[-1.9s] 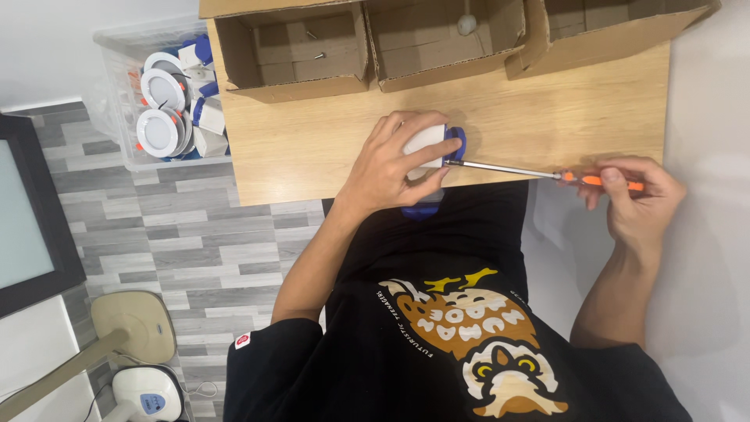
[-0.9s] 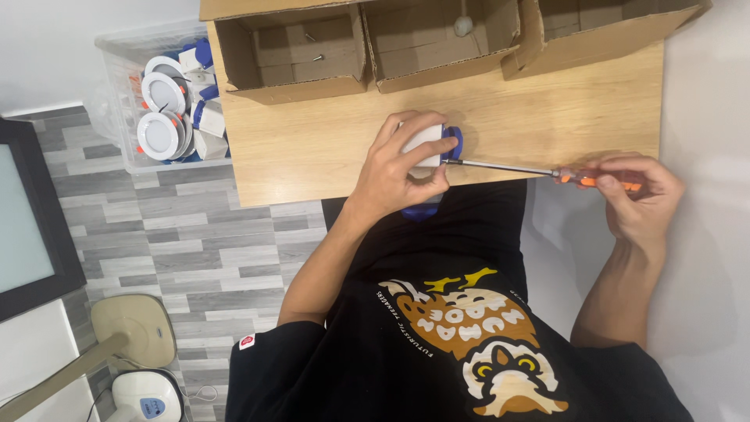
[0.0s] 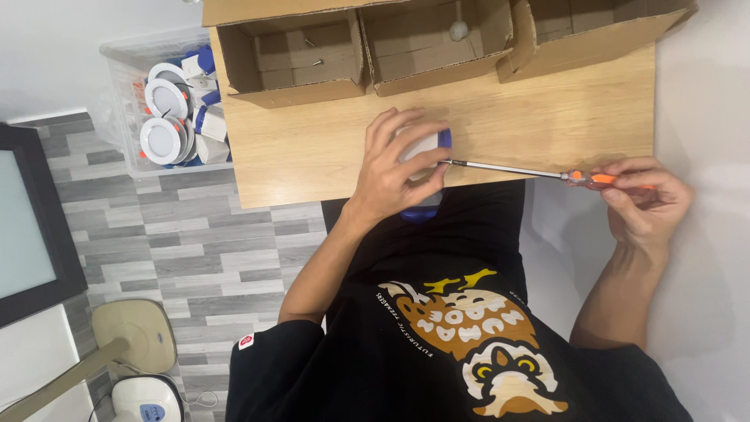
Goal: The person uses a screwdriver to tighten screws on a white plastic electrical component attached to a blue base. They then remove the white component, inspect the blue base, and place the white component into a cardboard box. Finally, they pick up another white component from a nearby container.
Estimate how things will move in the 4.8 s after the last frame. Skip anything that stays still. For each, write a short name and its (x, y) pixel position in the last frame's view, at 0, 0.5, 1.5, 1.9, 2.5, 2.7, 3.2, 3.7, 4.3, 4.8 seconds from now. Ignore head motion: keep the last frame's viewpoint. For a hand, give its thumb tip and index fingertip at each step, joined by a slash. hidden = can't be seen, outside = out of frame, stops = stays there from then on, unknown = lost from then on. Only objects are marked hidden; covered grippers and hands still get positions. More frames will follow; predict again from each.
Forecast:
orange-handled screwdriver: (558, 176) (567, 166) (570, 163) (562, 166) (559, 164) (558, 167) (547, 170) (542, 172) (539, 176) (537, 178)
small metal screw: (445, 162) (379, 105) (320, 58) stops
left hand: (449, 164)/(447, 157) (385, 114)/(368, 109) (450, 178)/(427, 121) (454, 175)/(431, 125) (452, 178)/(435, 136) (448, 175)/(434, 145) (442, 171)/(439, 149) stops
right hand: (605, 191)/(619, 186) (624, 187)/(630, 176) (641, 168)/(641, 162) (634, 169)/(632, 163) (634, 173)/(631, 163) (635, 172)/(630, 162) (615, 173)/(613, 165) (614, 175)/(607, 165) (585, 184)/(595, 172) (593, 160)/(575, 171)

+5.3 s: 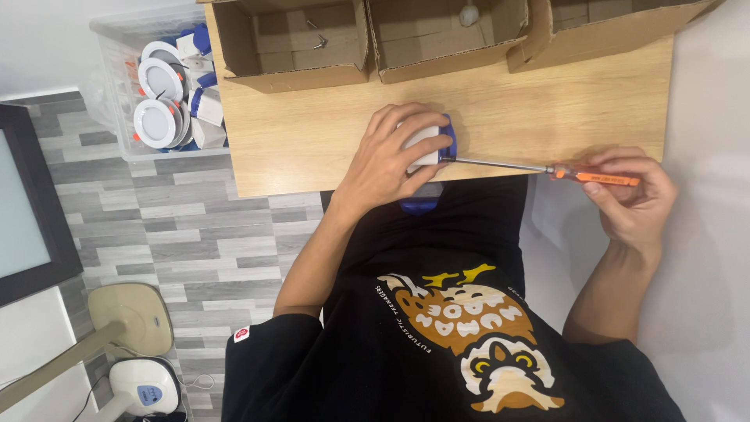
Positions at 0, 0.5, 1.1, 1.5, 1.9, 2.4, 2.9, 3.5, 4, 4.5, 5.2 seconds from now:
right hand: (586, 184)/(606, 171) (593, 166)/(597, 159) (601, 163)/(592, 163) (593, 175)/(604, 167) (596, 162)/(589, 171) (585, 185)/(607, 167) (597, 174)/(601, 168) (603, 159)/(594, 162) (594, 179)/(611, 166) (597, 163)/(600, 156) (612, 156)/(597, 157)

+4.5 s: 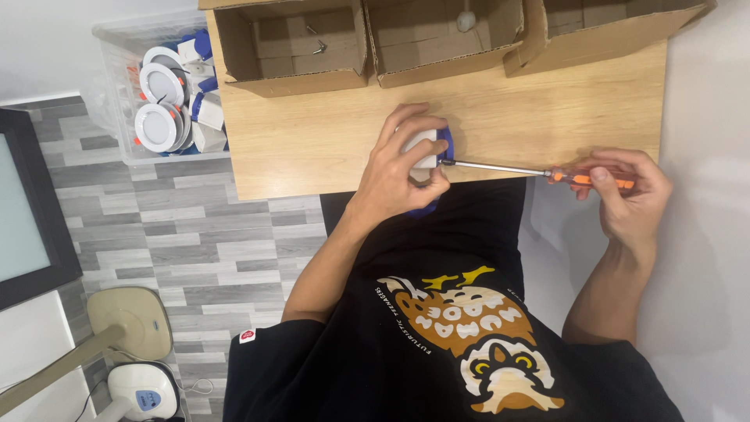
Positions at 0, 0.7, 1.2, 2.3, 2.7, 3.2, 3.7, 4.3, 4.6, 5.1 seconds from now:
orange-handled screwdriver: (545, 173) (546, 175) (547, 169) (560, 175) (563, 141) (537, 114) (509, 108) (502, 108) stops
white plastic socket housing: (421, 148) (421, 148) (420, 149) (420, 149) (417, 150) (417, 150) (421, 149) (426, 148) (425, 155) (429, 161)
blue lidded socket with black core: (445, 143) (445, 144) (445, 144) (443, 144) (443, 147) (443, 147) (445, 146) (447, 145) (442, 148) (428, 148)
small metal screw: (442, 162) (443, 163) (442, 165) (446, 162) (391, 113) (303, 37) (300, 33) (296, 27) stops
left hand: (435, 165)/(442, 153) (436, 165)/(442, 154) (436, 165)/(442, 154) (451, 164)/(448, 149) (418, 133)/(414, 125) (305, 38)/(296, 52) (449, 175)/(440, 122) (457, 163)/(455, 120) (452, 168)/(455, 120) (438, 168)/(443, 130)
right hand: (594, 165)/(596, 158) (608, 158)/(594, 159) (593, 181)/(611, 163) (624, 182)/(619, 180) (625, 155)/(619, 152) (589, 120)/(591, 113) (557, 117)/(555, 107) (547, 117)/(550, 104) (542, 120)/(551, 103) (530, 127)/(550, 103)

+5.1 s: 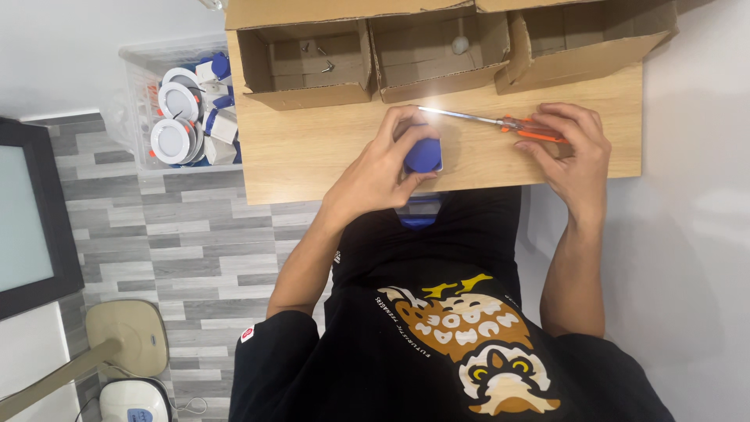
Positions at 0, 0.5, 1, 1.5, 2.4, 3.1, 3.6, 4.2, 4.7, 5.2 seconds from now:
orange-handled screwdriver: (492, 121) (498, 123) (498, 123) (498, 123) (498, 122) (565, 77) (532, 16) outside (576, 10) (572, 17)
blue lidded socket with black core: (423, 155) (438, 181) (453, 192) (403, 123) hidden outside outside outside outside outside
black rubber gasket ring: hidden hidden (470, 179) (616, 113) (549, 29) (549, 29) hidden hidden hidden hidden
left hand: (433, 174)/(437, 139) (451, 213)/(451, 169) (460, 216)/(464, 173) (420, 167)/(381, 95) unknown
right hand: (517, 139)/(534, 117) (484, 167)/(496, 146) (475, 168)/(475, 166) (609, 79)/(608, 84) (468, 121)/(467, 112) (563, 78)/(558, 63) outside/(527, 10) outside outside/(548, 10) outside/(506, 41)

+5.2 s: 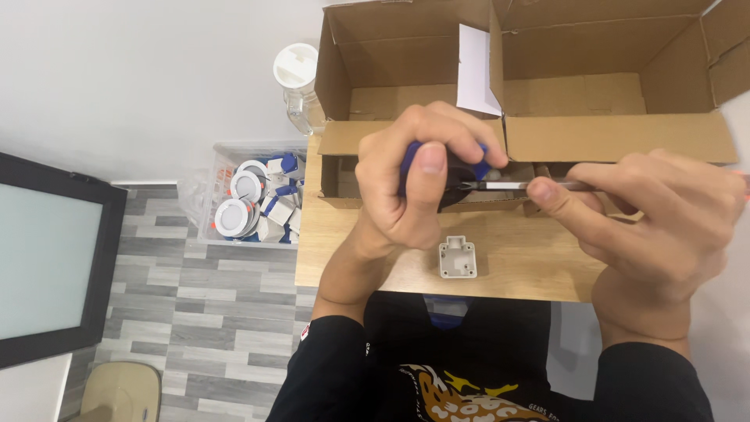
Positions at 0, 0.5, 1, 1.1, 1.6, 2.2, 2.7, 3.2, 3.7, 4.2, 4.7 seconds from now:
orange-handled screwdriver: (580, 186) (535, 203) (549, 179) (553, 185) (569, 187) (574, 192) (573, 191) (563, 194) (562, 191) (550, 200) (544, 197)
blue lidded socket with black core: (448, 172) (431, 197) (428, 164) (427, 171) (411, 167) (426, 167) (431, 164) (432, 166) (411, 164) (408, 171) (417, 170)
left hand: (433, 147)/(474, 156) (436, 176)/(468, 189) (425, 132)/(456, 152) (426, 146)/(458, 160) (397, 137)/(438, 148) (412, 140)/(452, 145) (417, 135)/(458, 142) (421, 138)/(458, 145) (393, 139)/(436, 142) (387, 142)/(434, 147) (402, 146)/(446, 149)
right hand: (557, 161)/(534, 194) (556, 174)/(508, 198) (559, 149)/(507, 173) (556, 156)/(508, 178) (570, 152)/(520, 165) (551, 156)/(516, 169) (557, 154)/(518, 164) (562, 153)/(511, 169) (526, 170)/(520, 162) (514, 183)/(504, 170) (513, 182)/(506, 169)

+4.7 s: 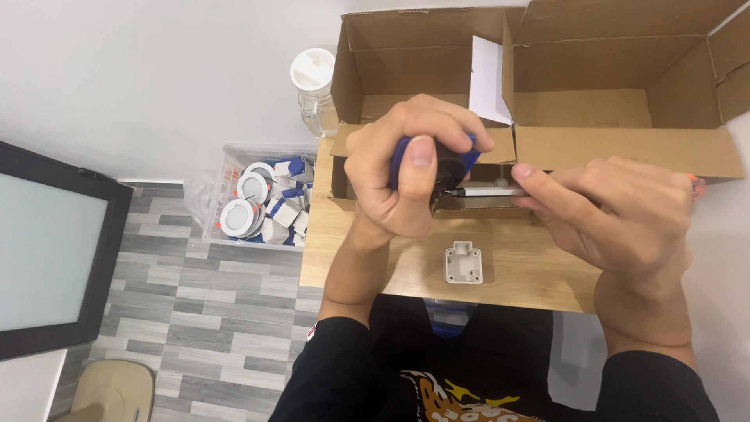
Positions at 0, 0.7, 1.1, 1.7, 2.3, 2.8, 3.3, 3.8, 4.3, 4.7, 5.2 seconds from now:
orange-handled screwdriver: (562, 190) (543, 189) (539, 183) (522, 189) (573, 143) outside (713, 97) (639, 155) (596, 154) (586, 147) (609, 157)
blue lidded socket with black core: (437, 164) (441, 158) (440, 148) (433, 157) (387, 95) (391, 36) (467, 42) (534, 95) (513, 83) (525, 92) (525, 111)
left hand: (425, 139)/(465, 146) (432, 129)/(467, 141) (427, 118)/(465, 130) (422, 132)/(456, 139) (349, 78)/(389, 61) (369, 57)/outside (474, 77)/(447, 12) (564, 137)/(549, 47) (506, 142)/(538, 23) (508, 93)/(554, 38) (491, 70)/(550, 63)
right hand: (524, 186)/(518, 172) (512, 186)/(505, 173) (514, 174)/(503, 161) (503, 189)/(485, 173) (540, 161)/(546, 117) outside (694, 65)/(682, 80) (553, 158)/(595, 87) (512, 142)/(546, 87) (508, 129)/(544, 80) (523, 161)/(566, 92)

